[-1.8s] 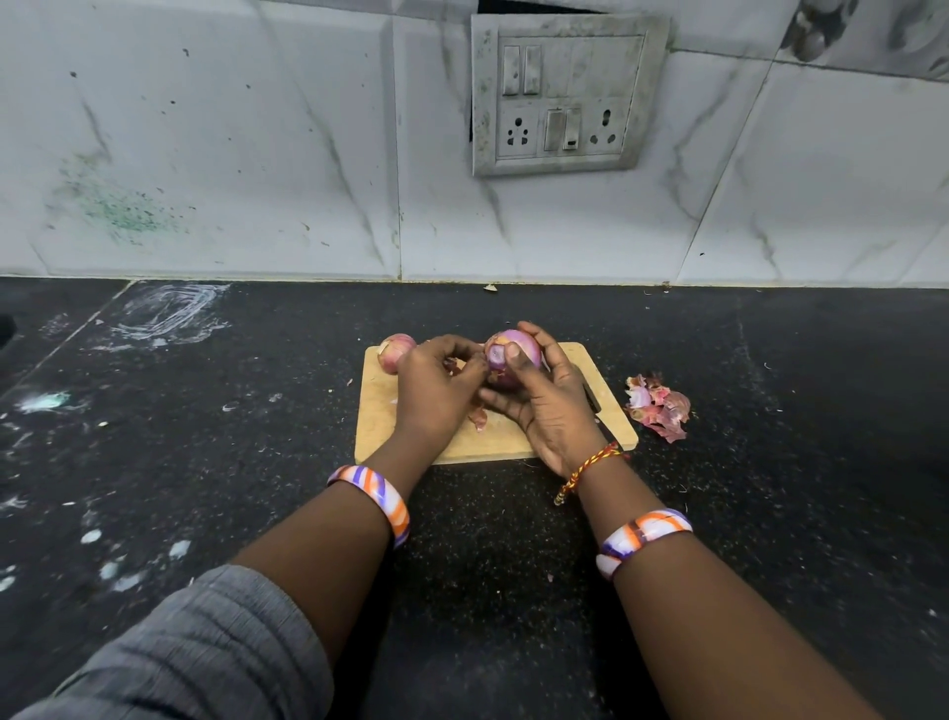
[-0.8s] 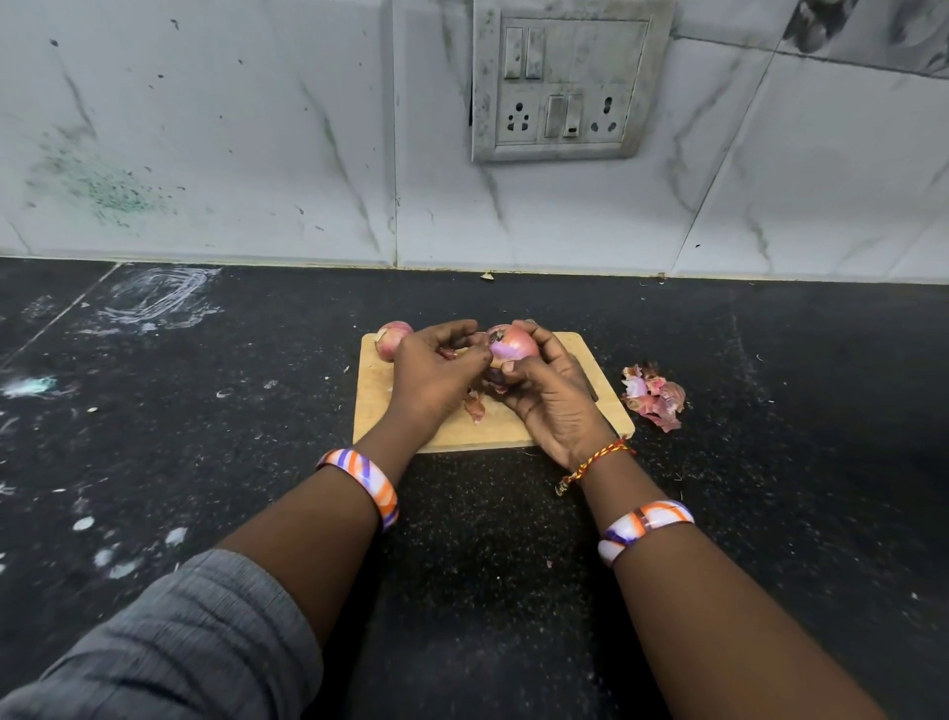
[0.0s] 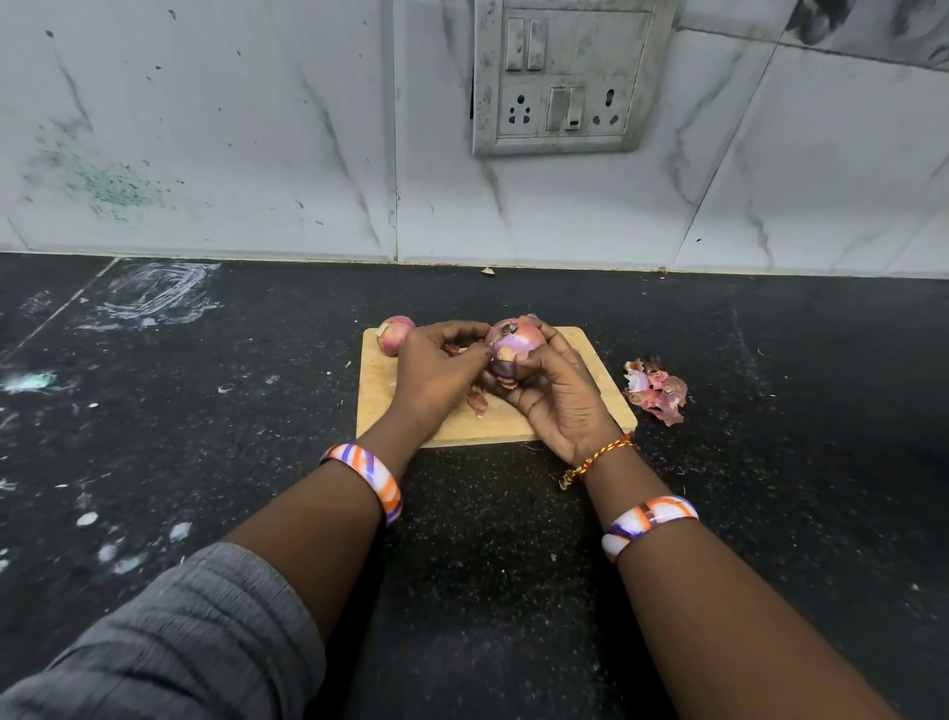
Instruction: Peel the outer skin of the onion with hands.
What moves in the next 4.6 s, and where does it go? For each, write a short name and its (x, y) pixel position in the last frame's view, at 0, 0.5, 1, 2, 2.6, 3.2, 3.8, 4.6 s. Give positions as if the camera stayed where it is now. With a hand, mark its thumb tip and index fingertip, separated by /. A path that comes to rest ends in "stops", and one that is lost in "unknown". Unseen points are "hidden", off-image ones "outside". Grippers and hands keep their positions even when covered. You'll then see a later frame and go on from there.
left hand: (487, 348)/(491, 330) (495, 337)/(491, 343) (470, 342)/(469, 349) (485, 341)/(488, 336) (482, 336)/(491, 345) (499, 351)/(491, 337) (484, 353)/(475, 356) (487, 331)/(486, 330)
right hand: (508, 363)/(513, 322) (507, 344)/(517, 319) (536, 321)/(511, 323) (532, 322)/(496, 331) (561, 319)/(520, 329) (512, 339)/(527, 327) (520, 333)/(512, 320) (531, 316)/(502, 324)

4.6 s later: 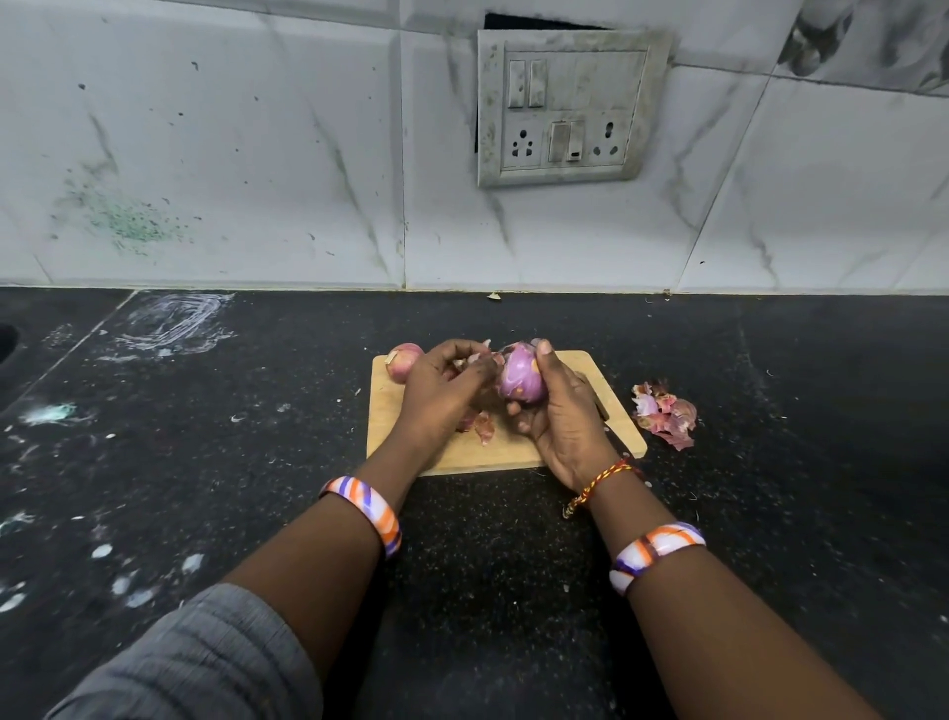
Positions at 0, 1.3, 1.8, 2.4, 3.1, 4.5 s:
large red onion: (520, 373) (517, 369) (506, 378) (513, 370) (500, 372) (515, 366)
left hand: (494, 358)/(494, 357) (496, 360)/(492, 349) (479, 369)/(482, 369) (487, 359)/(487, 354) (455, 358)/(464, 377) (509, 364)/(504, 349)
right hand: (538, 343)/(509, 351) (510, 360)/(514, 335) (489, 377)/(493, 351) (504, 365)/(504, 340) (484, 396)/(497, 362) (525, 358)/(523, 343)

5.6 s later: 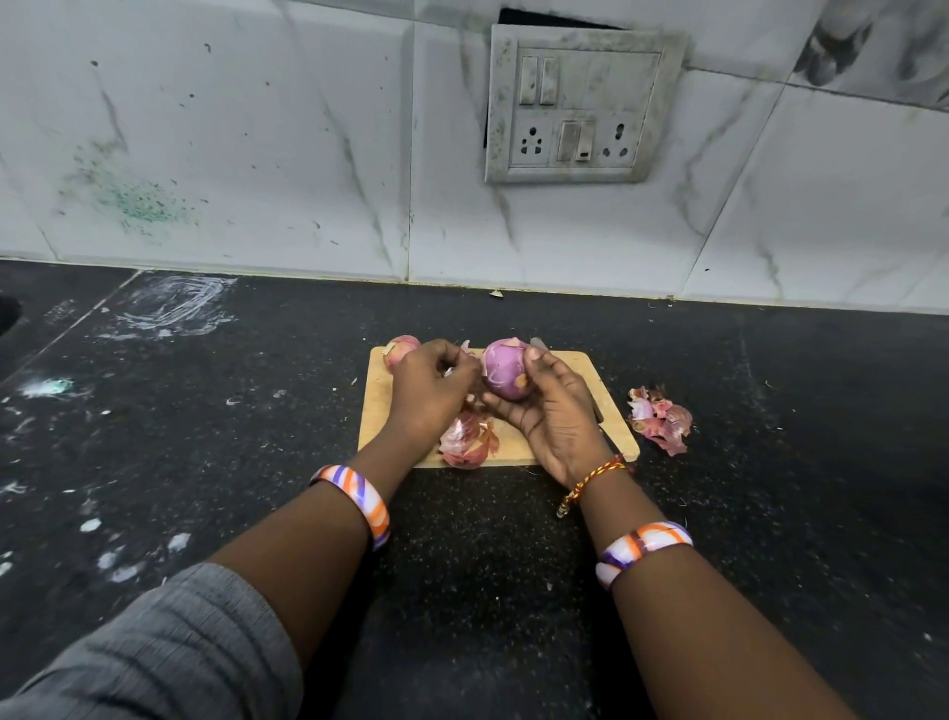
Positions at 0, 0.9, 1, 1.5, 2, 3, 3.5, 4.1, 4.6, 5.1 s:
large red onion: (507, 367) (502, 373) (503, 374) (540, 367) (533, 358) (516, 374) (516, 374) (514, 373) (516, 373) (526, 364)
left hand: (477, 358)/(475, 368) (467, 372)/(466, 379) (463, 370)/(460, 375) (461, 371)/(468, 361) (520, 369)/(511, 385) (476, 374)/(492, 374) (486, 373)/(500, 374) (482, 362)/(495, 372) (488, 381)/(492, 373) (490, 390)/(498, 379)
right hand: (521, 353)/(517, 346) (504, 359)/(505, 350) (513, 354)/(510, 353) (562, 345)/(526, 351) (549, 336)/(524, 332) (507, 371)/(515, 341) (501, 378)/(510, 340) (503, 375)/(511, 341) (505, 377)/(515, 339) (533, 343)/(516, 341)

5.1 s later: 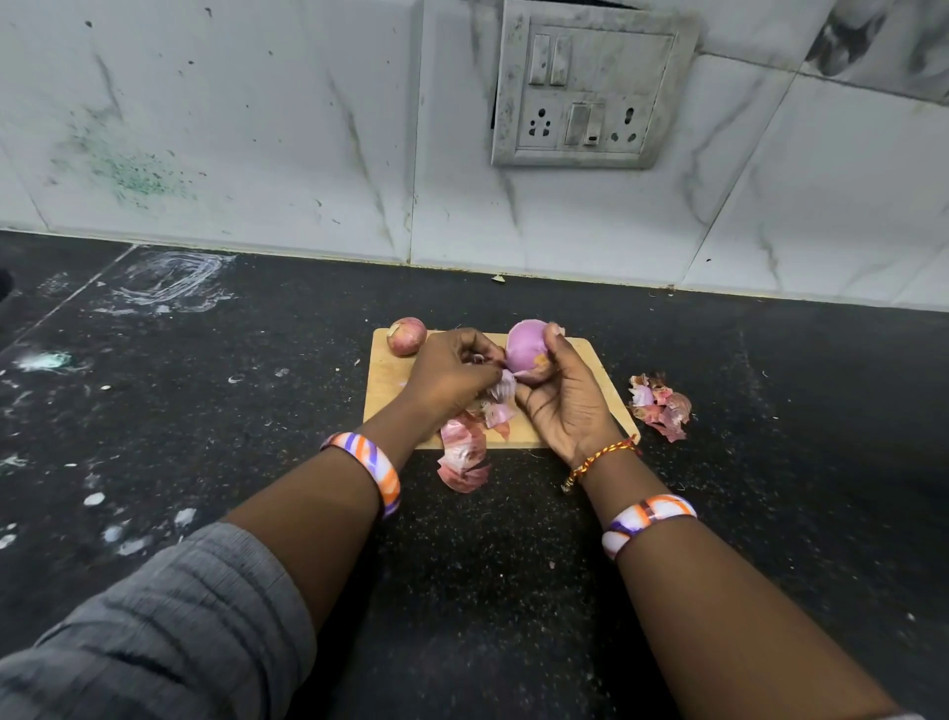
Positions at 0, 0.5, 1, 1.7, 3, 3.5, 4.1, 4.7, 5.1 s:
large red onion: (531, 349) (552, 350) (520, 336) (523, 363) (519, 356) (518, 356) (516, 359) (515, 356) (510, 355)
left hand: (495, 374)/(503, 363) (478, 369)/(508, 377) (508, 357)/(505, 342) (501, 361)/(501, 349) (473, 354)/(490, 358) (504, 346)/(506, 339) (491, 357)/(487, 378) (513, 367)/(496, 379) (479, 362)/(494, 360)
right hand: (539, 328)/(521, 326) (583, 322)/(541, 332) (539, 334)/(522, 335) (519, 345)/(530, 331) (543, 330)/(523, 335) (531, 332)/(502, 334) (511, 345)/(506, 332) (531, 330)/(513, 334) (527, 331)/(503, 335)

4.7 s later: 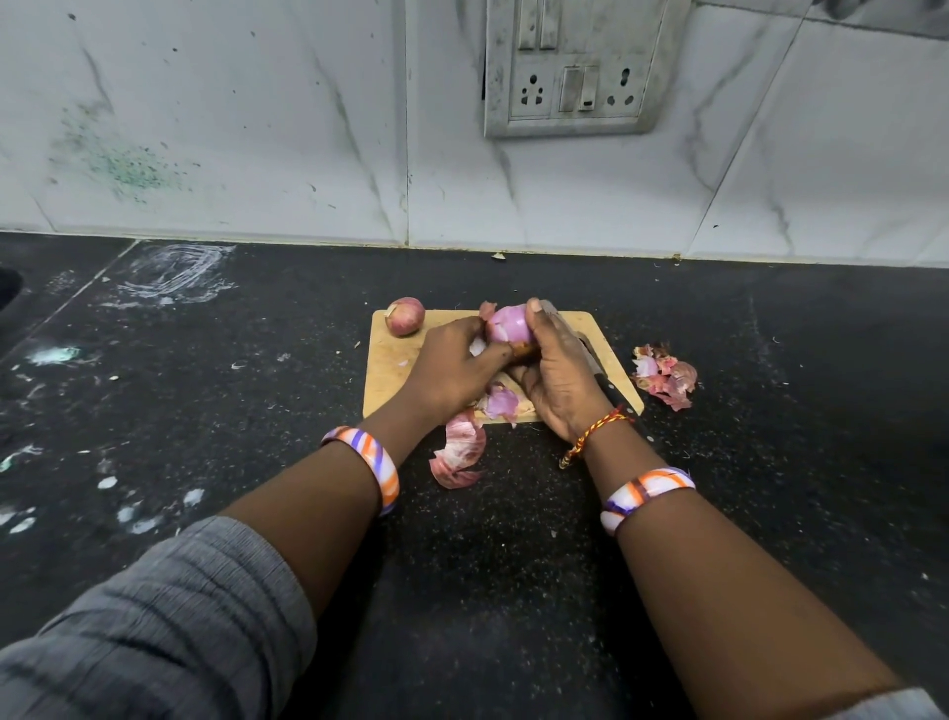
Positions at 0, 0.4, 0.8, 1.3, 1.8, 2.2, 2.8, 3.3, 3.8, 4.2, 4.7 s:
left hand: (510, 340)/(495, 355) (477, 338)/(492, 336) (495, 331)/(498, 344) (471, 332)/(486, 330) (462, 321)/(488, 321) (510, 331)/(507, 327) (464, 329)/(482, 324) (511, 338)/(498, 306) (507, 342)/(509, 321) (470, 330)/(486, 343) (450, 320)/(459, 331)
right hand: (527, 303)/(509, 308) (523, 304)/(500, 310) (515, 311)/(496, 313) (515, 307)/(497, 313) (552, 292)/(511, 308) (534, 300)/(509, 289) (543, 299)/(511, 315) (559, 300)/(511, 316) (507, 315)/(496, 308) (503, 307)/(485, 329) (525, 308)/(513, 315)

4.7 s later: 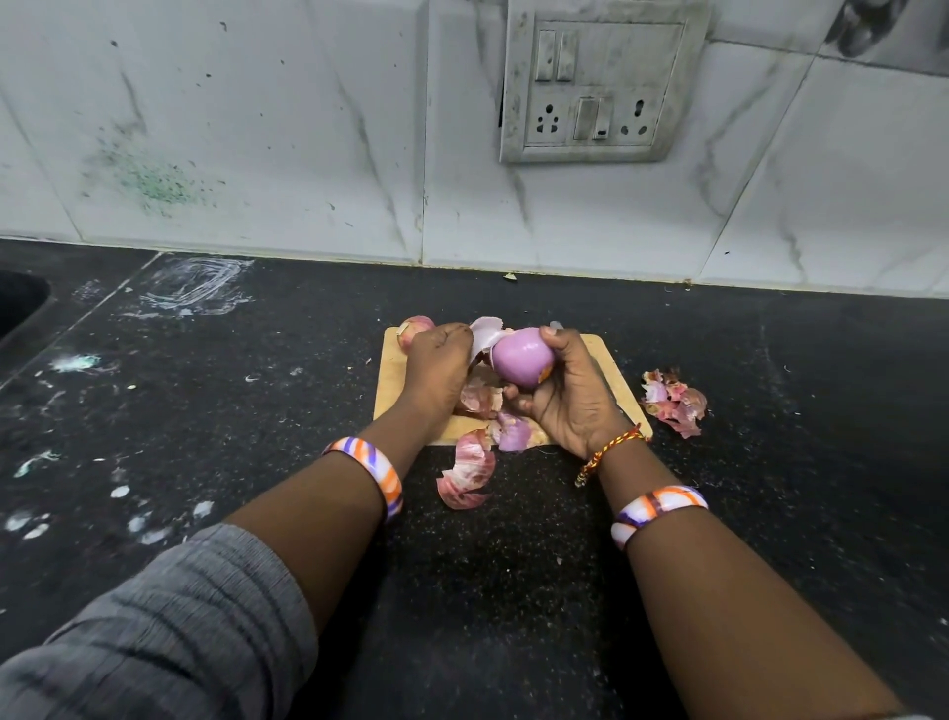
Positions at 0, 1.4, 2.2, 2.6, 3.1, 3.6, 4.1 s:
large red onion: (522, 358) (525, 344) (527, 336) (532, 343) (533, 343) (529, 347) (525, 353)
left hand: (462, 339)/(470, 352) (526, 362)/(510, 333) (494, 344)/(501, 332) (509, 340)/(511, 326) (523, 353)/(501, 347) (508, 351)/(508, 326) (492, 346)/(506, 330)
right hand: (536, 331)/(524, 338) (535, 334)/(521, 323) (549, 323)/(523, 328) (559, 315)/(510, 329) (558, 320)/(511, 332) (553, 325)/(521, 321) (548, 327)/(516, 337)

